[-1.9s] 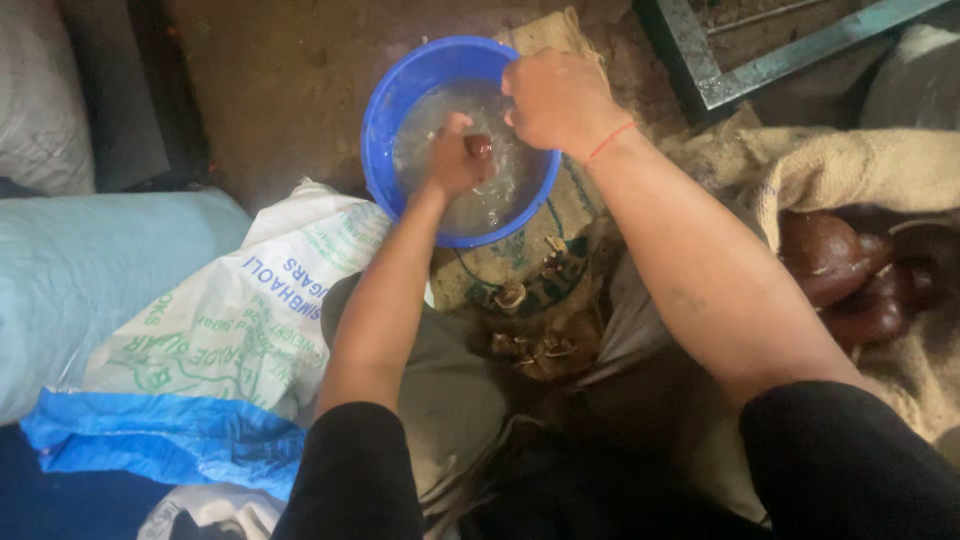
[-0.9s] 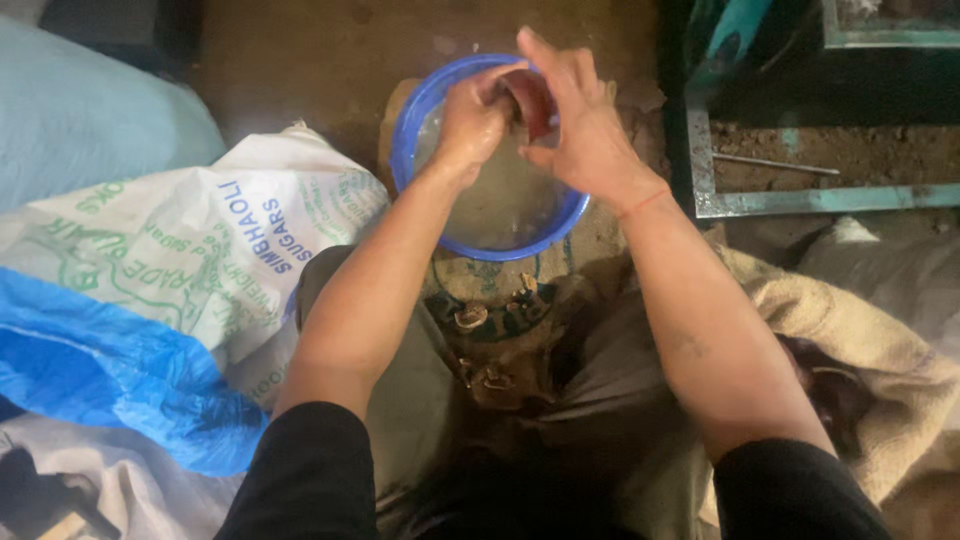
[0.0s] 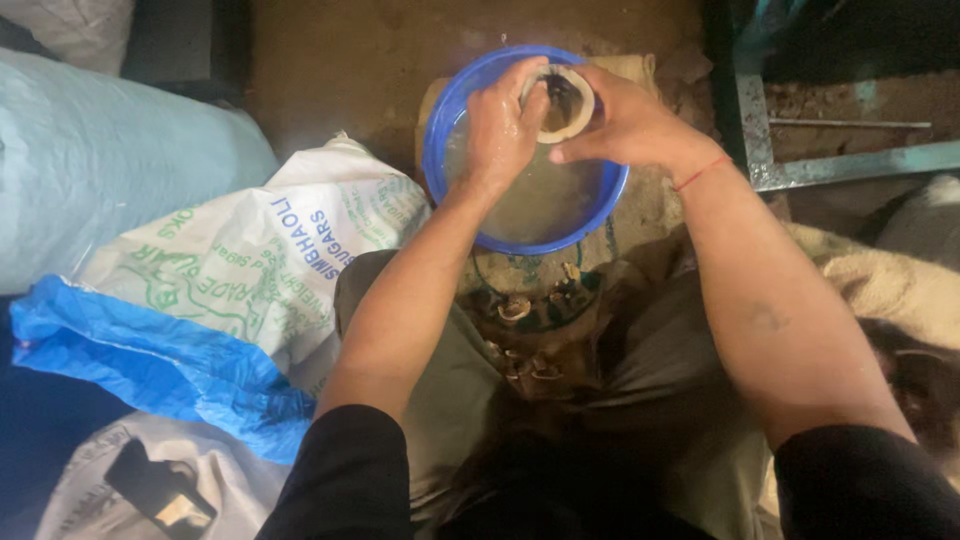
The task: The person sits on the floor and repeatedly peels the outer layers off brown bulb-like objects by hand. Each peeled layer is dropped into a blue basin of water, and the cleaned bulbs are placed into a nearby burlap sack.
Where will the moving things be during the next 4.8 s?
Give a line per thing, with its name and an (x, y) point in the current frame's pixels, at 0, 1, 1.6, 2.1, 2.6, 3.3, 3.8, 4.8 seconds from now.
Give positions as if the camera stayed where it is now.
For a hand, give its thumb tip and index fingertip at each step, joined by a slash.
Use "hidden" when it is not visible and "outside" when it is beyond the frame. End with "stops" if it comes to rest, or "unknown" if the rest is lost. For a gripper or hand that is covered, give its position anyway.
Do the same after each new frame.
brown cut bulb-like shell with pale rim: (558, 104) (576, 113) (605, 112) (558, 73) (545, 71) (550, 75) (547, 76) (584, 74)
left hand: (541, 88)/(541, 61) (563, 77)/(548, 90) outside/(312, 13) (515, 47)/(548, 48) (524, 35)/(547, 22) (527, 27)/(572, 42) (533, 22)/(566, 35) (550, 20)/(593, 27)
right hand: (560, 160)/(556, 79) (588, 161)/(565, 101) (604, 167)/(583, 96) (544, 125)/(557, 38) (563, 80)/(562, 70) (553, 69)/(580, 91) (559, 68)/(572, 93) (697, 53)/(702, 41)

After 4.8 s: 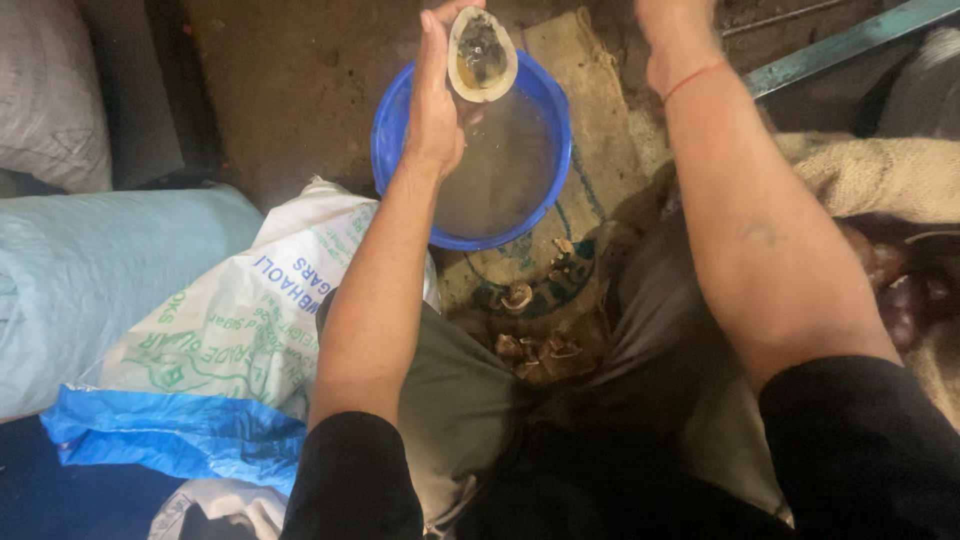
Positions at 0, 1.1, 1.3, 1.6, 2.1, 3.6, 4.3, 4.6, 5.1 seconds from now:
brown cut bulb-like shell with pale rim: (480, 57) (481, 58) (485, 56) (472, 56) (482, 63) (482, 194) (483, 96) (439, 68) (411, 67)
left hand: (423, 20)/(473, 8) (439, 31)/(466, 7) (437, 35)/(465, 15) (419, 33)/(455, 17) (431, 34)/(468, 24) (486, 185)/(486, 181) (475, 105)/(474, 82) (392, 49)/(432, 39) (361, 26)/(400, 20)
right hand: outside (484, 48)/(503, 59) (486, 35)/(499, 41) (482, 36)/(484, 38) (480, 22)/(502, 50) (527, 148)/(533, 144) (488, 98)/(475, 57) (451, 72)/(444, 87) (427, 65)/(418, 70)

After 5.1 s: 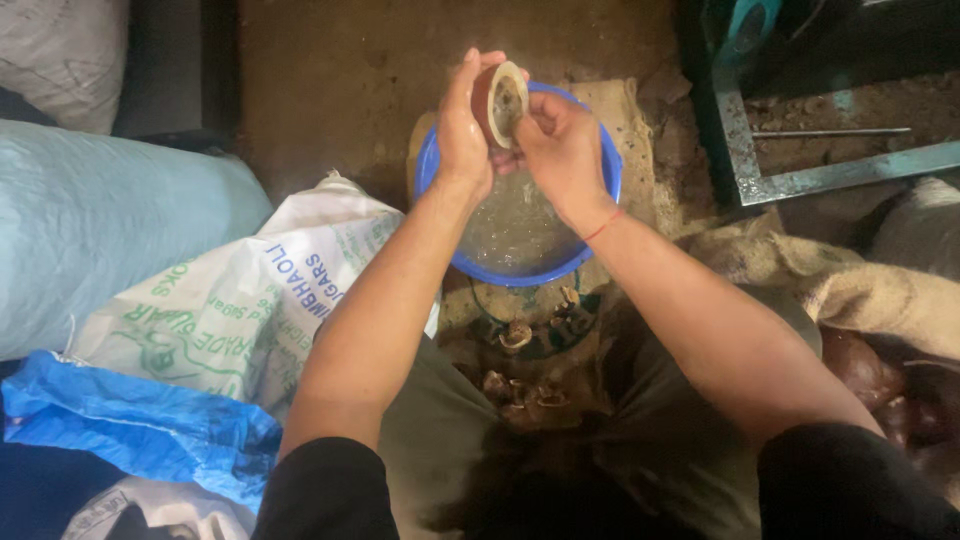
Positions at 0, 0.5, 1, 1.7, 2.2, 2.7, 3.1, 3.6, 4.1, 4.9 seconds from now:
brown cut bulb-like shell with pale rim: (501, 105) (503, 97) (508, 104) (506, 123) (517, 125) (518, 116) (522, 123) (523, 150) stops
left hand: (466, 55)/(501, 57) (465, 49)/(513, 58) (470, 51)/(529, 81) (433, 24)/(512, 78) (454, 28)/(530, 83) (448, 24)/(528, 70) (461, 30)/(536, 87) (460, 23)/(532, 117) (459, 24)/(533, 116) (448, 25)/(525, 116)
right hand: (519, 109)/(507, 110) (520, 88)/(514, 104) (518, 98)/(522, 121) (510, 124)/(507, 115) (515, 122)/(514, 111) (518, 106)/(516, 116) (513, 123)/(523, 116) (514, 148)/(514, 133) (514, 160)/(512, 147) (506, 152)/(510, 149)

